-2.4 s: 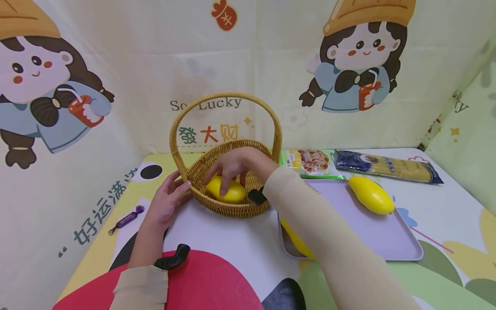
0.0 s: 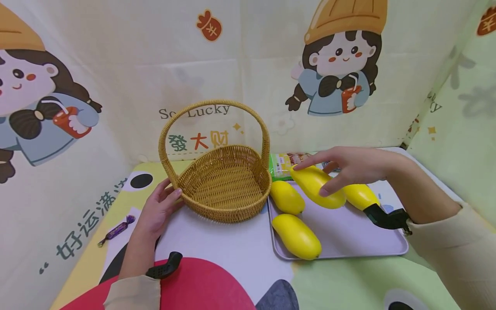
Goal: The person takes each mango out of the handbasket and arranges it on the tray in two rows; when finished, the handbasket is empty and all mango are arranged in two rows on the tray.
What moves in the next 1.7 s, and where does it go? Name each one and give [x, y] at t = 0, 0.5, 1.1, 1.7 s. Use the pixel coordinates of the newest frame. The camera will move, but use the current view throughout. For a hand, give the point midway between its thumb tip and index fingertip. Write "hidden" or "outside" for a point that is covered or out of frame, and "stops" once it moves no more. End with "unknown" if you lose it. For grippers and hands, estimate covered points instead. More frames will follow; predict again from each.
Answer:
yellow mango: [319, 187] [350, 206] [370, 224] [376, 233]
right hand: [307, 183] [339, 203] [358, 221] [365, 230]

